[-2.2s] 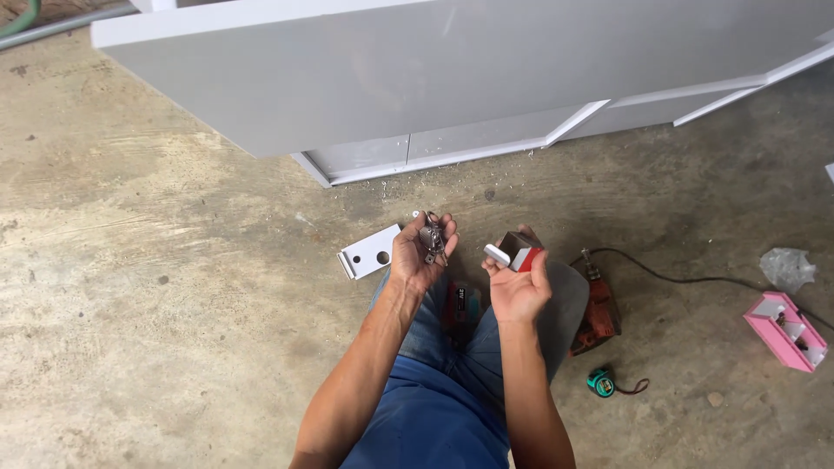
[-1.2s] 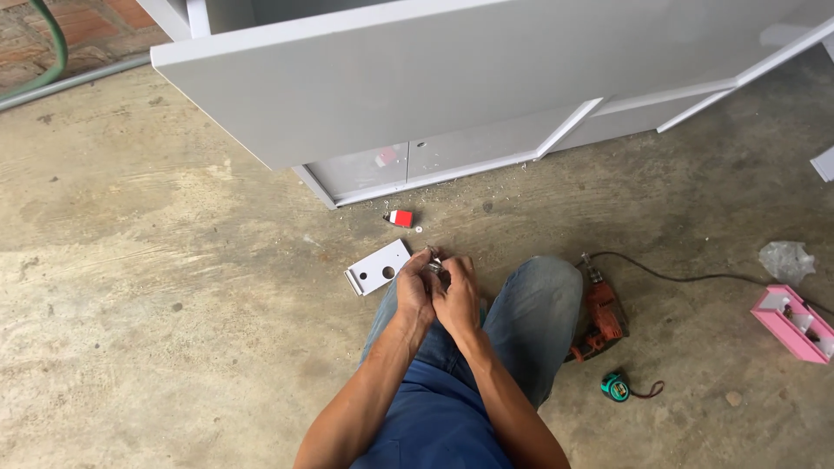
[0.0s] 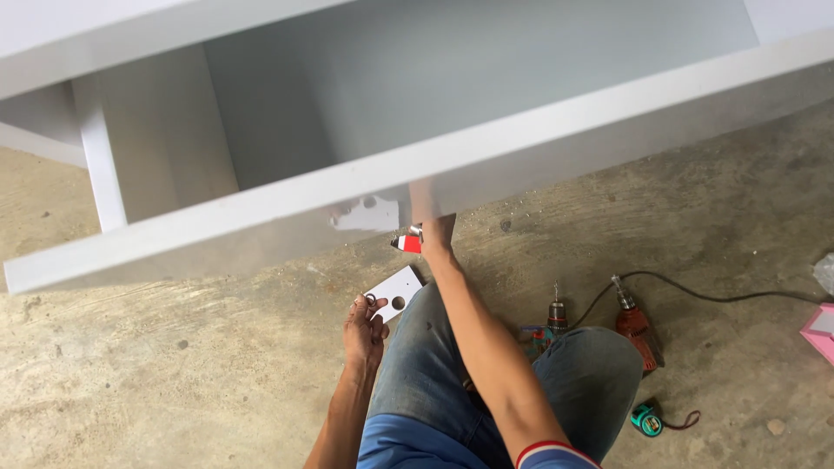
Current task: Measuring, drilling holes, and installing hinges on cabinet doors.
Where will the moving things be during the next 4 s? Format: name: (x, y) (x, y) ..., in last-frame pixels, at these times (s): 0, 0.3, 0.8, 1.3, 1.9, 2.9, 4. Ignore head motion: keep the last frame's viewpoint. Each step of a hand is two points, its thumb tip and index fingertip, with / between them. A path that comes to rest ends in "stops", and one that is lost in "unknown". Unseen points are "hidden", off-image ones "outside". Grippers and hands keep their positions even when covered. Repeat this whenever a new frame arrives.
square metal cabinet lock: hidden hidden (392, 359) hidden hidden (547, 316) (584, 305)
bunch of small keys: (416, 231) (414, 238) (451, 342) (568, 352) (599, 360) (605, 343) hidden
light grey cabinet door: hidden hidden (498, 233) (593, 252) (603, 248) (603, 248) (660, 243)
small metal lock ring: (369, 300) hidden hidden hidden hidden hidden (568, 291)
left hand: (359, 298)/(371, 304) (366, 297)/(381, 304) (386, 339)/(398, 355) (382, 346)/(389, 354) (509, 312)/(509, 319) (546, 312)/(549, 311) (578, 296)/(583, 302)
right hand: (425, 192)/(423, 197) (420, 214)/(424, 212) (437, 318)/(446, 299) (558, 330)/(569, 325) (587, 340)/(589, 329) (589, 351)/(612, 328) (581, 320)/(589, 309)

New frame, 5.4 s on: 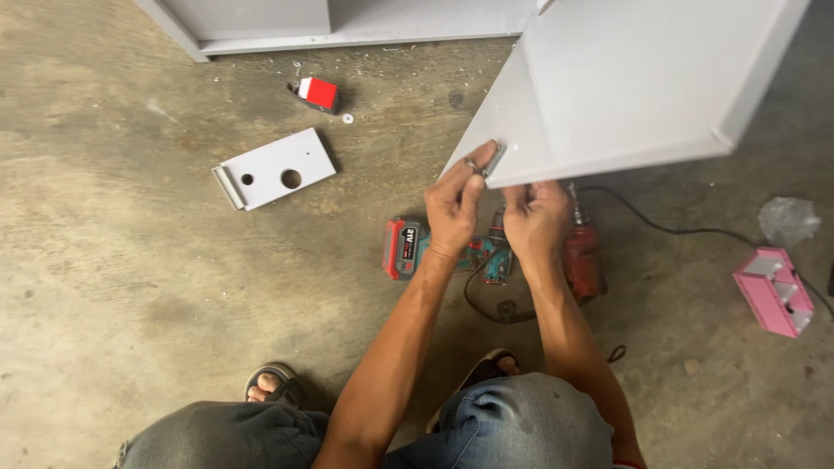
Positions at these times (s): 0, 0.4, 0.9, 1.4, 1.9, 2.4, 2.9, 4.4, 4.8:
square metal cabinet lock: (493, 158) (480, 145) (488, 138) (490, 132) (481, 127) (478, 123) (476, 111) (503, 159) (529, 186)
light grey cabinet door: (625, 85) (604, 60) (616, 56) (568, 67) (576, 64) (563, 53) (593, 32) (626, 80) (655, 116)
small metal lock ring: (472, 165) (454, 151) (453, 151) (454, 146) (448, 153) (437, 147) (426, 141) hidden hidden
left hand: (484, 173)/(486, 150) (466, 160)/(474, 141) (470, 163)/(474, 137) (469, 154)/(479, 137) (467, 162)/(467, 135) (464, 159)/(459, 136) (465, 159)/(438, 147) (489, 177)/(496, 147) (522, 211)/(539, 167)
right hand: (512, 171)/(515, 171) (500, 158)/(500, 149) (492, 157)/(490, 140) (433, 212)/(442, 180) (468, 193)/(475, 185) (452, 163)/(445, 140) (434, 149)/(443, 140) (519, 171)/(529, 154) (545, 197)/(565, 179)

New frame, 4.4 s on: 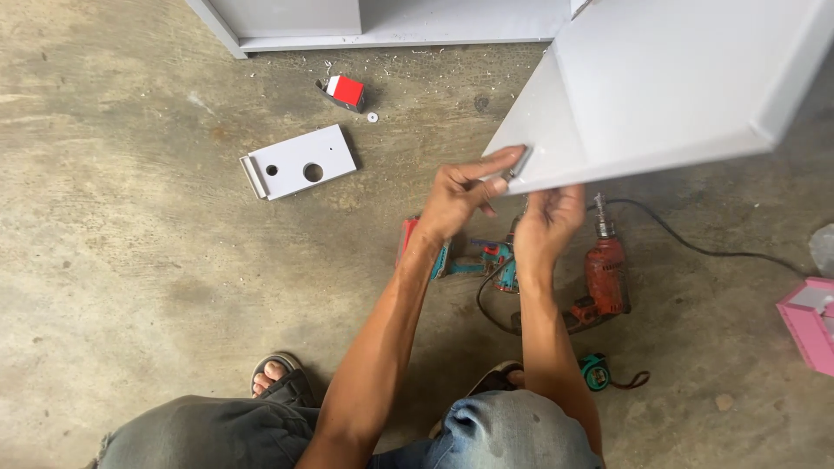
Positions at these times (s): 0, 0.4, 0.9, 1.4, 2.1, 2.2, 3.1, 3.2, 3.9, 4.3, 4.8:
square metal cabinet lock: (517, 163) (543, 191) (530, 179) (539, 163) (538, 153) (536, 150) (539, 153) (540, 152) (537, 163) (586, 195) (590, 193)
light grey cabinet door: (652, 85) (684, 122) (623, 130) (566, 92) (565, 76) (556, 73) (548, 70) (543, 69) (536, 76) (612, 123) (616, 126)
small metal lock ring: hidden hidden hidden (546, 163) (526, 152) (525, 149) (533, 153) (532, 152) (562, 166) (598, 196) (590, 194)
left hand: (503, 181)/(510, 151) (535, 216)/(553, 172) (526, 202)/(533, 176) (533, 178)/(530, 143) (545, 163)/(531, 134) (540, 160)/(529, 132) (530, 162)/(532, 149) (531, 160)/(531, 150) (520, 173)/(513, 161) (574, 202)/(570, 177) (587, 188)/(575, 181)
right hand: (533, 176)/(545, 159) (560, 204)/(583, 186) (548, 198)/(551, 187) (556, 161)/(557, 154) (534, 149)/(536, 148) (529, 148)/(532, 146) (542, 146)/(540, 147) (542, 143)/(543, 144) (570, 162)/(573, 149) (596, 205)/(601, 190) (585, 201)/(601, 192)

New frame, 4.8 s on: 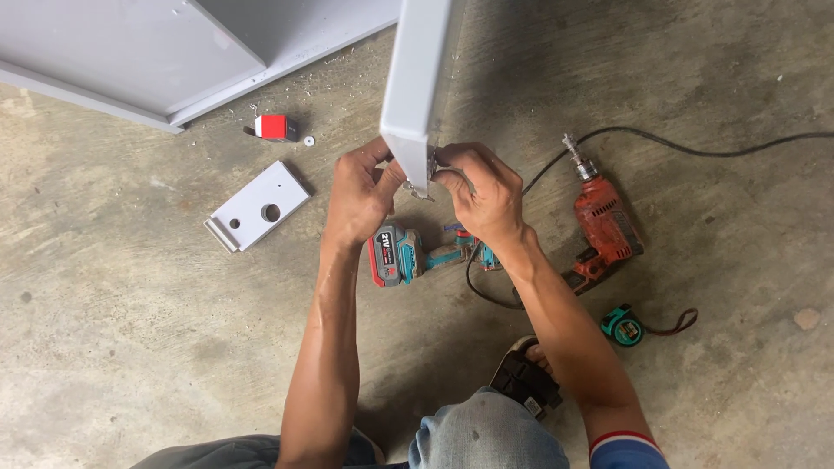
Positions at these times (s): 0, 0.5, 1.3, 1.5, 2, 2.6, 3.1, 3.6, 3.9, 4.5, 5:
square metal cabinet lock: (431, 163) (424, 164) (379, 148) (375, 149) (387, 153) (487, 177) (486, 190) (488, 186) (515, 188) (533, 189) (532, 185)
light grey cabinet door: (424, 78) (396, 82) (313, 61) (307, 54) (326, 59) (568, 76) (572, 45) (551, 26) (572, 41) (587, 33) (565, 47)
small metal lock ring: (433, 163) (425, 164) (376, 147) (373, 149) (385, 153) hidden hidden hidden hidden hidden hidden
left hand: (414, 161)/(414, 154) (398, 154)/(407, 169) (375, 165)/(370, 153) (372, 163)/(365, 161) (380, 167)/(372, 162) (477, 202)/(475, 163) (475, 221)/(469, 168) (480, 216)/(452, 155) (495, 221)/(492, 173) (512, 222)/(510, 178) (514, 215)/(514, 170)
right hand: (433, 172)/(444, 157) (430, 168)/(436, 156) (389, 138)/(395, 132) (386, 138)/(395, 141) (397, 140)/(402, 141) (465, 223)/(491, 184) (515, 236)/(521, 189) (518, 243)/(526, 179) (525, 243)/(537, 183) (535, 202)/(554, 192) (541, 181)/(586, 154)

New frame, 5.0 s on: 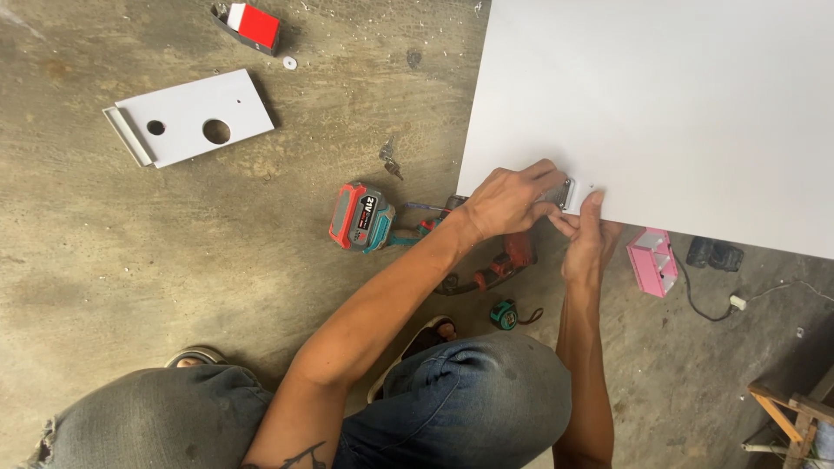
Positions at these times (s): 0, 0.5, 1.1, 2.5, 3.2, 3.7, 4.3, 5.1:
square metal cabinet lock: (559, 193) (566, 190) hidden outside outside outside outside outside
bunch of small keys: (390, 159) (390, 159) hidden (451, 95) outside outside outside outside
light grey cabinet door: (652, 111) (661, 111) (507, 53) outside outside outside outside outside
left hand: (551, 213)/(563, 179) (552, 214)/(569, 169) (463, 149)/(455, 120) outside outside outside (315, 290)/(327, 278) (313, 286)/(324, 276)
right hand: (599, 194)/(600, 182) (607, 188)/(598, 176) (451, 202)/(456, 167) (469, 84)/(461, 71) outside outside outside outside

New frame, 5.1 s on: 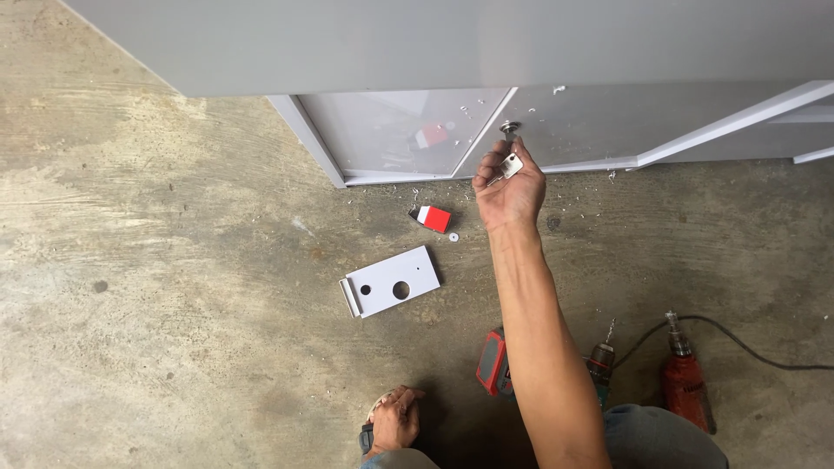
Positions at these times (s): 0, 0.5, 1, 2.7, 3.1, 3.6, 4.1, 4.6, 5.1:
square metal cabinet lock: (509, 128) (514, 148) hidden (737, 405) hidden hidden hidden hidden hidden
bunch of small keys: (511, 159) (516, 180) (520, 244) hidden hidden (533, 256) hidden hidden hidden
light grey cabinet door: (586, 126) (595, 132) (601, 154) outside (789, 319) (789, 319) (789, 319) hidden hidden
small metal lock ring: (509, 128) (514, 148) hidden hidden hidden hidden hidden hidden hidden
left hand: (411, 402)/(421, 394) (406, 399)/(415, 390) (474, 204)/(482, 176) (717, 419)/(737, 380) outside unknown
right hand: (519, 140)/(505, 142) (524, 163)/(510, 166) (536, 223)/(521, 239) (729, 411)/(718, 384) (721, 344)/(689, 321) (728, 423)/(751, 431) outside outside outside

